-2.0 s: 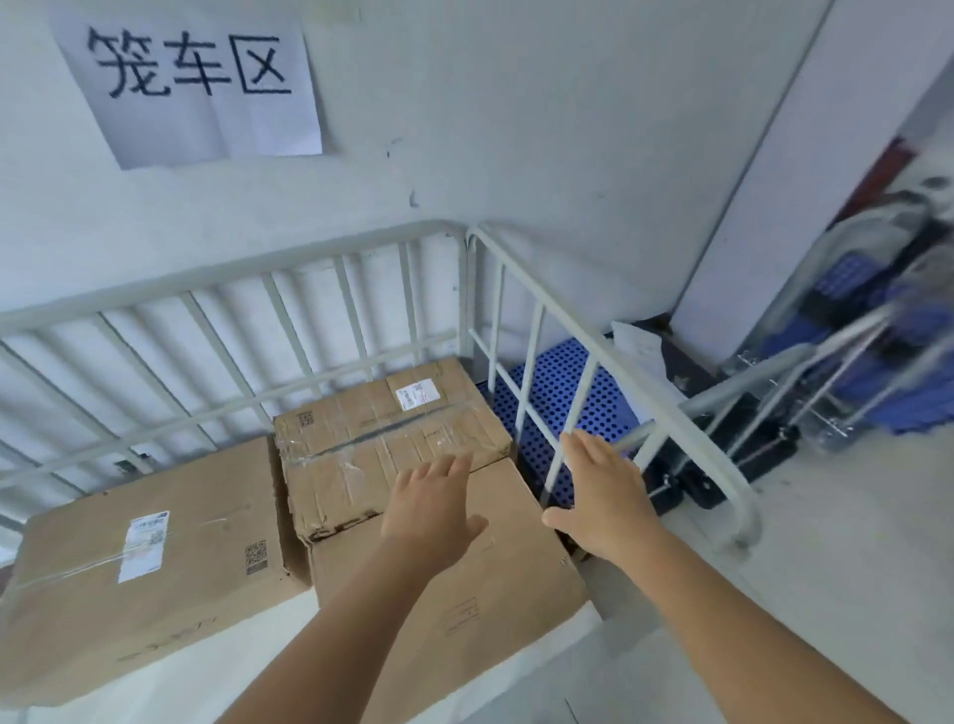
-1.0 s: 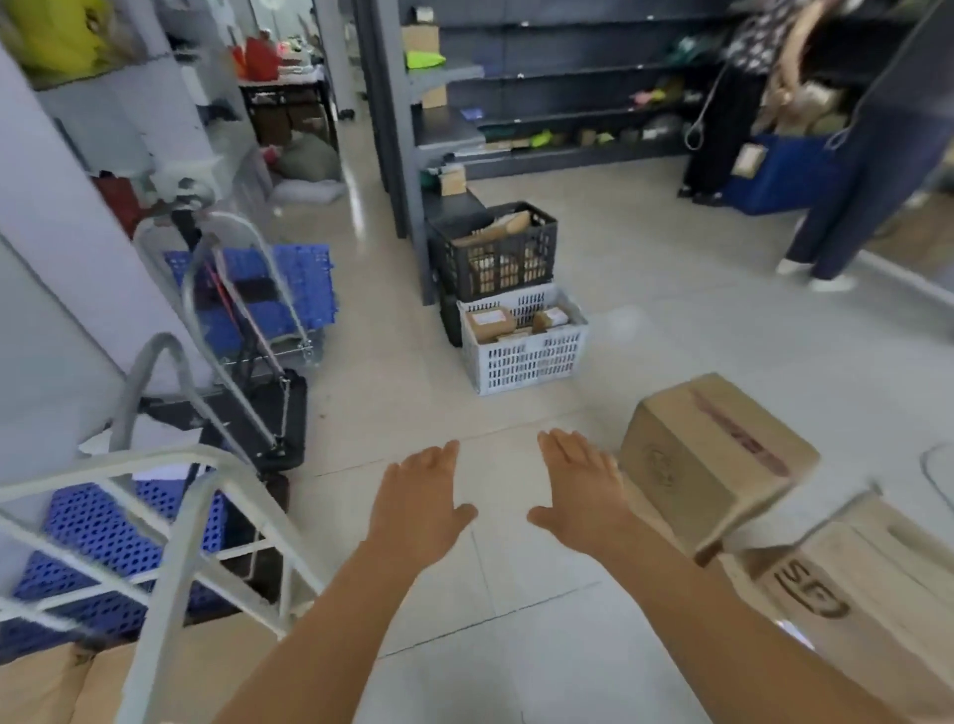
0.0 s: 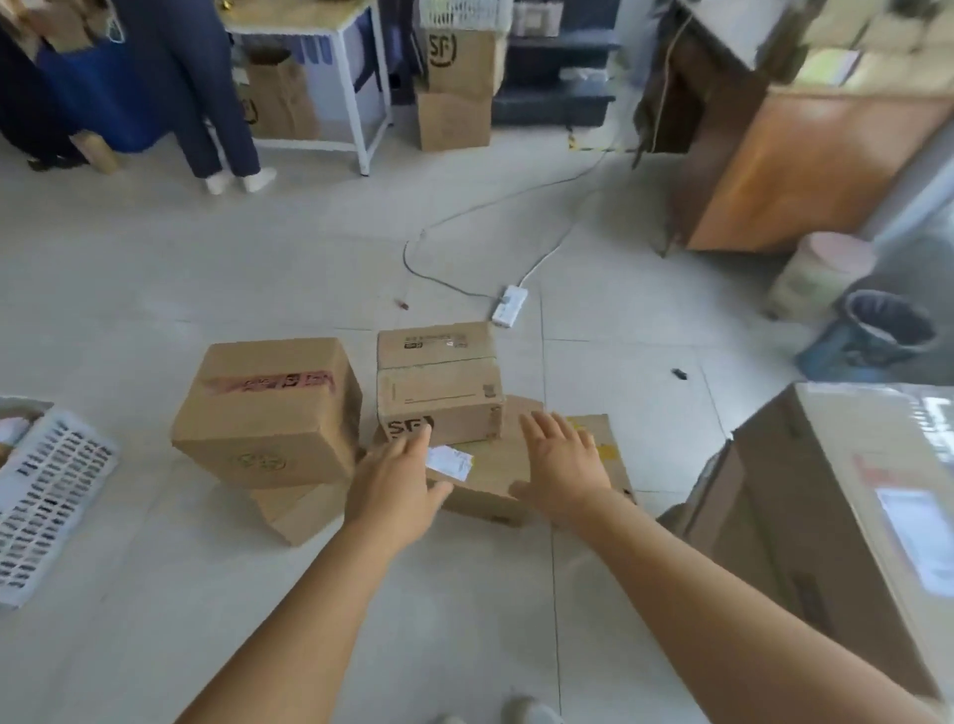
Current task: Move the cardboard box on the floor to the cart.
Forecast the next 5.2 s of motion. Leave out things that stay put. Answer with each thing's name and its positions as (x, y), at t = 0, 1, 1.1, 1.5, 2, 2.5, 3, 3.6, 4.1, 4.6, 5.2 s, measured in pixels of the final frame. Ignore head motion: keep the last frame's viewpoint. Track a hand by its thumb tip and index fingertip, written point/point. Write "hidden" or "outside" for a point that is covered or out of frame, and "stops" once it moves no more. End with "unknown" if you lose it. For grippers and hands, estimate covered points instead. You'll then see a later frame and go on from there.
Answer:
cardboard box with TOP logo and red print: (865, 515) (865, 515) (865, 515) (881, 566) (871, 577) (901, 577) outside outside hidden hidden hidden
left hand: (450, 471)/(424, 412) (862, 441)/(858, 389) (884, 436)/(883, 384) (902, 428)/(915, 379) (898, 432)/(904, 383) (921, 434)/(944, 397) outside outside unknown
right hand: (511, 476)/(523, 404) outside outside outside outside outside outside unknown

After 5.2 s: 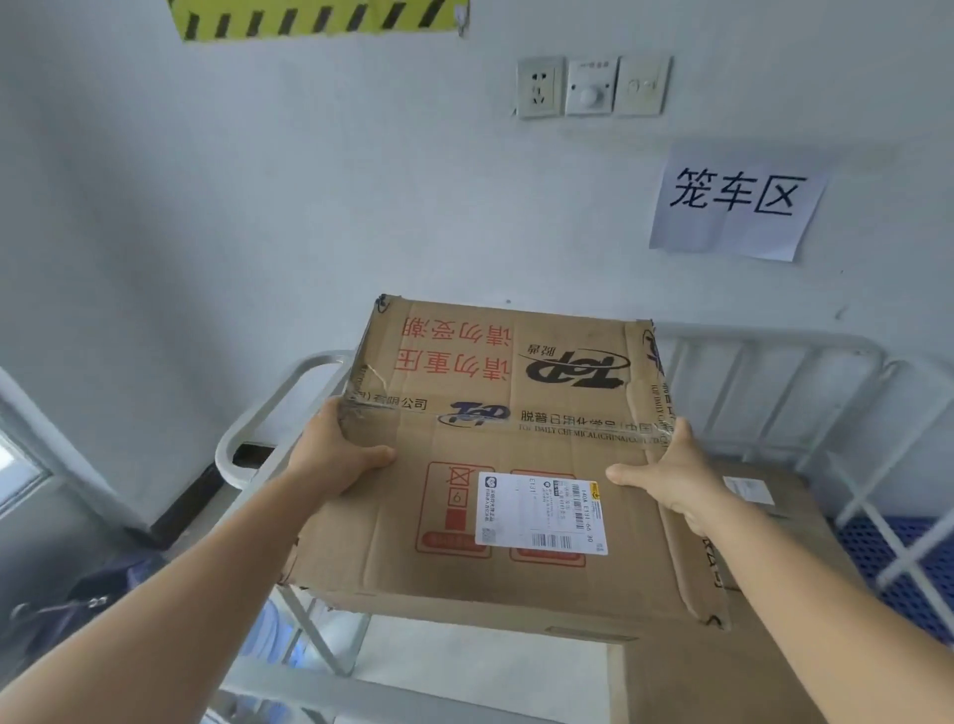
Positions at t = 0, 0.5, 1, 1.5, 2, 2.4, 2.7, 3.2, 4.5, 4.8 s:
cardboard box with TOP logo and red print: (507, 455) (499, 581) (490, 660) (482, 690) (489, 702) (493, 695) (487, 669) (447, 668) stops
left hand: (397, 451)/(359, 409) (425, 540)/(392, 508) (416, 595)/(394, 569) (410, 633)/(390, 601) (416, 656)/(399, 619) (419, 650)/(398, 607) (430, 591)/(411, 555) (422, 535)/(398, 481) unknown
right hand: (601, 475)/(667, 424) (579, 556)/(636, 520) (557, 622)/(610, 587) (540, 656)/(597, 624) (544, 673)/(593, 640) (547, 671)/(588, 627) (536, 615)/(554, 556) (504, 542)/(509, 475) outside unknown

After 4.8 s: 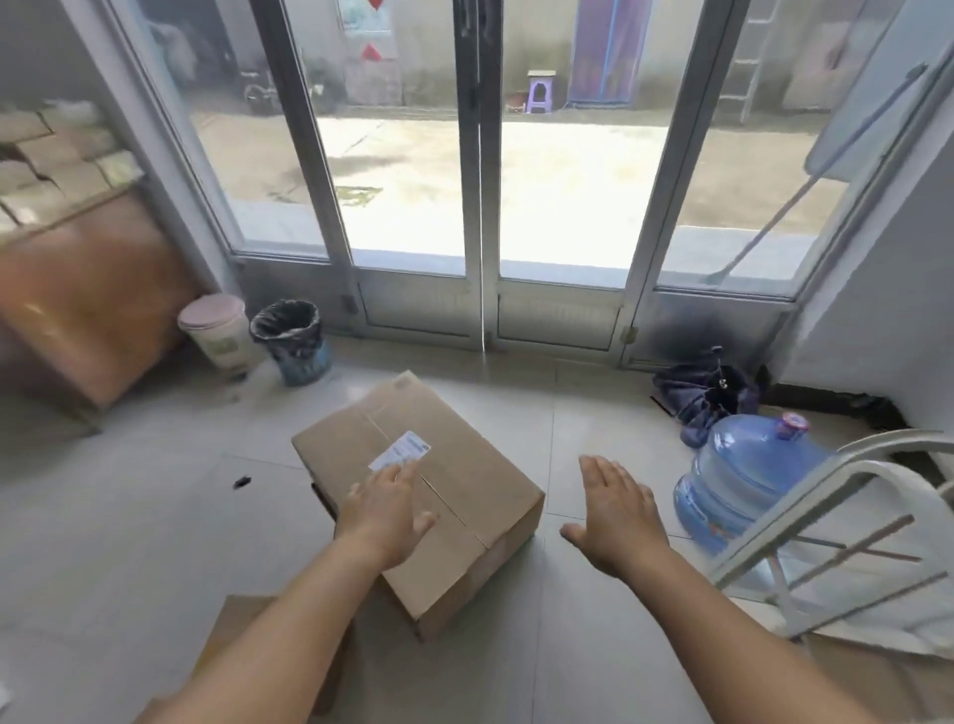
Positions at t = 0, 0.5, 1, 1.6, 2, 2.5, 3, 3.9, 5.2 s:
wide plain cardboard box with white label: (425, 493) (425, 493) (425, 493) (414, 480) (412, 475) (417, 470) (452, 418) (639, 463) outside
left hand: (437, 503)/(413, 449) (346, 460)/(330, 418) (359, 425)/(347, 396) (348, 433)/(344, 405) (353, 442)/(349, 404) (361, 429)/(356, 393) (382, 380)/(376, 348) (509, 342)/(506, 276) outside
right hand: (560, 513)/(588, 444) (480, 485)/(515, 444) (467, 483)/(505, 455) (452, 535)/(504, 526) (446, 531)/(507, 527) (455, 525)/(522, 527) (503, 473)/(586, 477) (814, 669)/outside unknown

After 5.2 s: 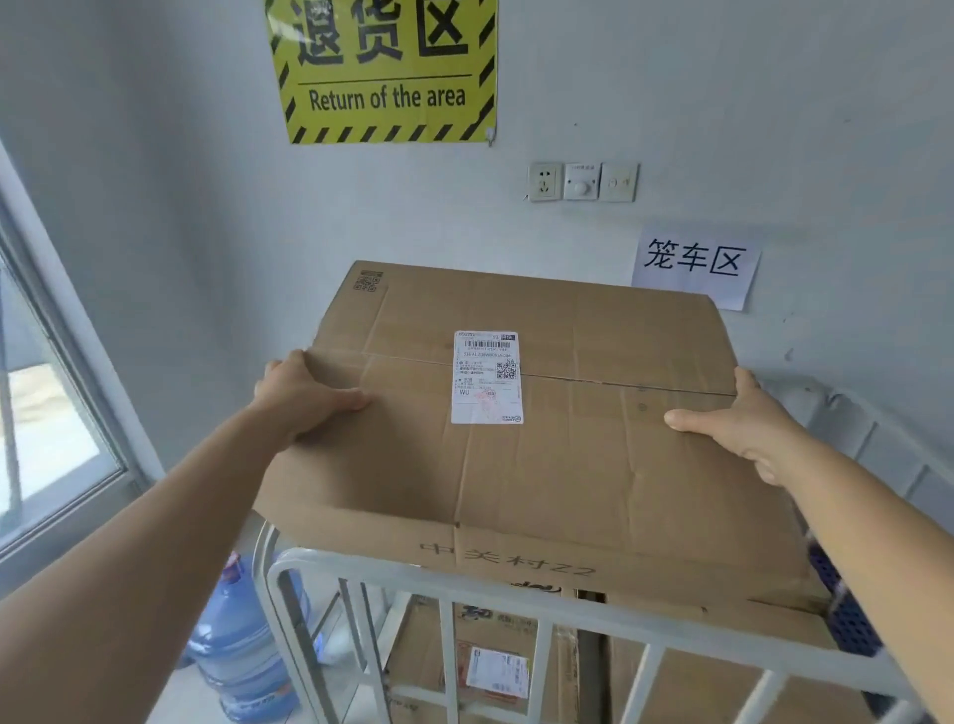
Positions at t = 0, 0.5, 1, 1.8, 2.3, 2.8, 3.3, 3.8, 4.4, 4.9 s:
wide plain cardboard box with white label: (529, 418) (550, 401) (543, 438) (522, 454) (516, 463) stops
left hand: (373, 394)/(312, 358) (448, 387)/(402, 366) (459, 428)/(421, 409) (456, 452)/(427, 442) (451, 466)/(426, 448) (452, 470)/(429, 451) (454, 496)/(435, 464) (462, 492)/(448, 469) (510, 473)/(505, 444) (583, 481)/(591, 445)
right hand: (663, 414)/(737, 363) (636, 402)/(689, 376) (614, 442)/(651, 422) (575, 470)/(608, 452) (569, 481)/(600, 462) (569, 483)/(601, 466) (561, 502)/(605, 484) (565, 502)/(596, 478) (566, 481)/(577, 449) (633, 504)/(663, 466)

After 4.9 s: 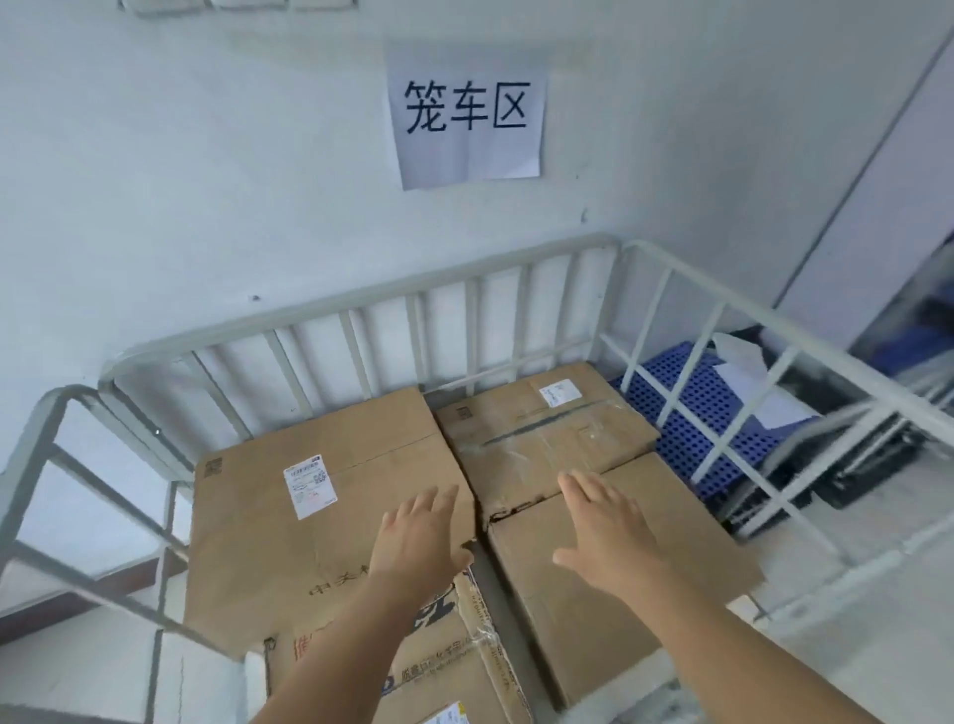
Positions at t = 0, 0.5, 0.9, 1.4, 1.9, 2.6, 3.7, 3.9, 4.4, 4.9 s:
left hand: (470, 542)/(455, 470) (750, 692)/(744, 572) outside unknown
right hand: (550, 541)/(560, 458) outside outside unknown

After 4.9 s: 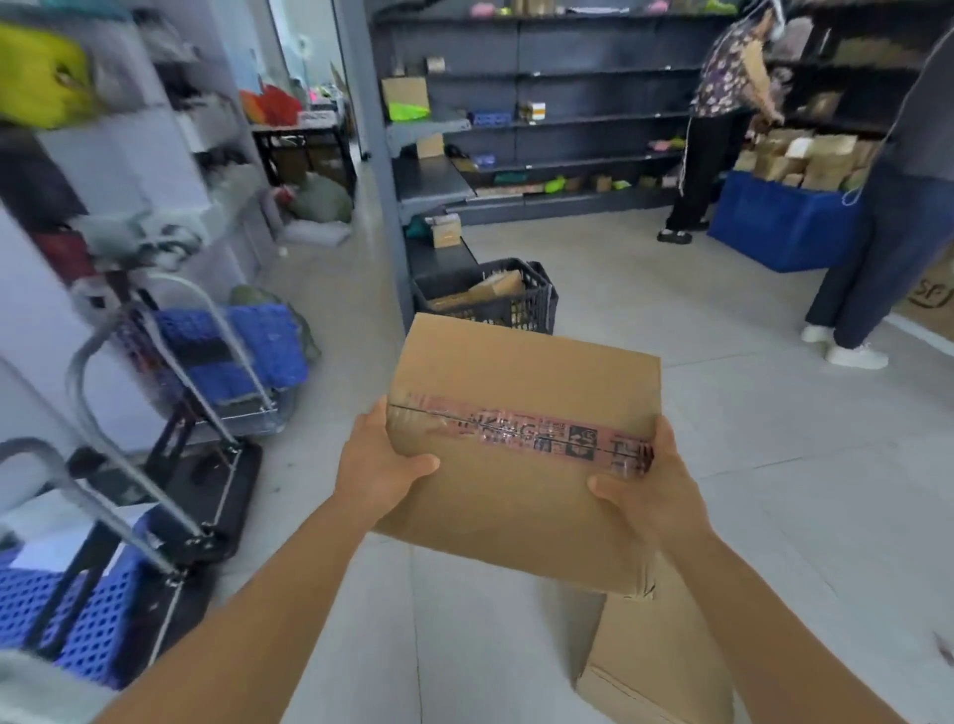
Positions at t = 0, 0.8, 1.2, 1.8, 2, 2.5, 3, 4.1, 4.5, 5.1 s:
cardboard box with pink tape: (522, 445) outside hidden hidden hidden hidden hidden hidden hidden hidden
left hand: (439, 458)/(383, 399) outside unknown
right hand: (589, 482)/(650, 417) (75, 496)/(155, 324) unknown

